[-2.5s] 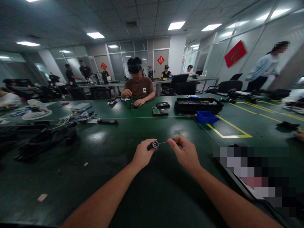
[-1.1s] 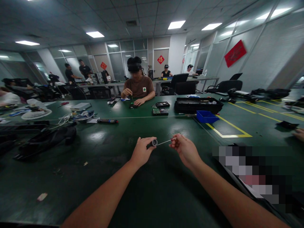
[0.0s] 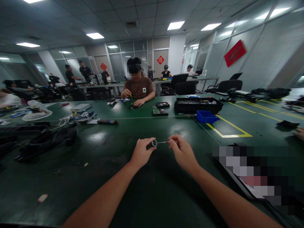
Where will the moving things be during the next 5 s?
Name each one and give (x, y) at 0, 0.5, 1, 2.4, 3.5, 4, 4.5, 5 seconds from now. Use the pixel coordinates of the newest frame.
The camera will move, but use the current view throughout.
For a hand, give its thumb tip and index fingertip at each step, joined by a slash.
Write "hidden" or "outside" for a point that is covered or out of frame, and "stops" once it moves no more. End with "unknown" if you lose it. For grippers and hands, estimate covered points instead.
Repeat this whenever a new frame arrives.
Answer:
right hand: (170, 139)/(168, 140) (169, 139)/(165, 139) (176, 133)/(172, 136) (169, 139)/(167, 141) (176, 134)/(173, 137) (174, 135)/(171, 137) (171, 138)/(171, 139) (173, 137)/(171, 136)

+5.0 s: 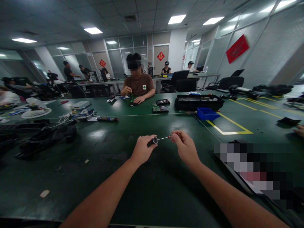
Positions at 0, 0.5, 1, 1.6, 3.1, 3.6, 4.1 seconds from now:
black wristwatch with silver bezel: (155, 140) (155, 141) (156, 141) (156, 142) (153, 141) (143, 134) (146, 142)
left hand: (156, 144)/(157, 136) (155, 145)/(158, 137) (156, 146)/(159, 137) (156, 146)/(158, 138) (153, 144)/(156, 137) (149, 134)/(147, 135) (149, 146)/(148, 144)

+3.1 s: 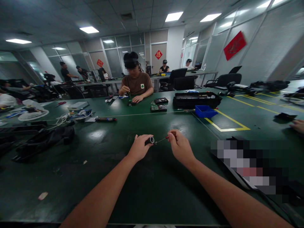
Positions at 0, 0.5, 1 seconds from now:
black wristwatch with silver bezel: (152, 140) (141, 133) (144, 142)
left hand: (152, 143)/(154, 136) (147, 133)/(145, 134) (148, 145)/(146, 143)

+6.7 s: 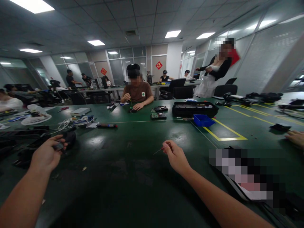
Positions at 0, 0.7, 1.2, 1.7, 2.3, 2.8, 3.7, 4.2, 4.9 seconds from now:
black wristwatch with silver bezel: (59, 146) (136, 147) (140, 146) (147, 149) stops
small red-handled screwdriver: (161, 149) (161, 154) (164, 158) (160, 147) (160, 148) (161, 150) (161, 147) (160, 150) (161, 151)
left hand: (62, 144)/(62, 137) (136, 142)/(140, 137) (144, 150)/(142, 140) (150, 154)/(151, 145) (150, 156)/(153, 147) stops
right hand: (165, 144)/(162, 147) (163, 145)/(163, 149) (162, 145)/(162, 150) (167, 143)/(164, 142) (163, 146)/(163, 148) (167, 145)/(162, 144) (169, 140)/(166, 142) (163, 144)/(169, 153) (166, 145)/(160, 144)

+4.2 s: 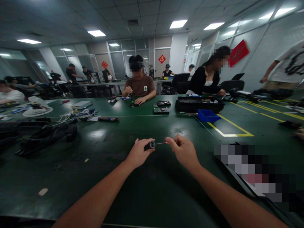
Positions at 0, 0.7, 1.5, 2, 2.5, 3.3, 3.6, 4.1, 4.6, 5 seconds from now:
right hand: (166, 138)/(173, 147) (170, 138)/(164, 137) (173, 133)/(171, 137) (170, 135)/(168, 137) (169, 136)/(167, 139) (168, 138)/(164, 139) (168, 138)/(164, 139) (171, 134)/(170, 137) (168, 135)/(166, 138) (169, 137)/(166, 139)

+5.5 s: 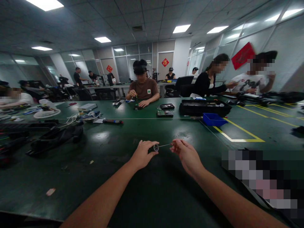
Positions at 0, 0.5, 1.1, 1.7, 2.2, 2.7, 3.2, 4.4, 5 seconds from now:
right hand: (176, 138)/(173, 142) (175, 139)/(172, 142) (172, 141)/(174, 148) (174, 143)/(169, 143) (177, 136)/(176, 142) (176, 138)/(173, 141) (173, 141)/(171, 143) (172, 141)/(170, 148) (174, 142)/(171, 141)

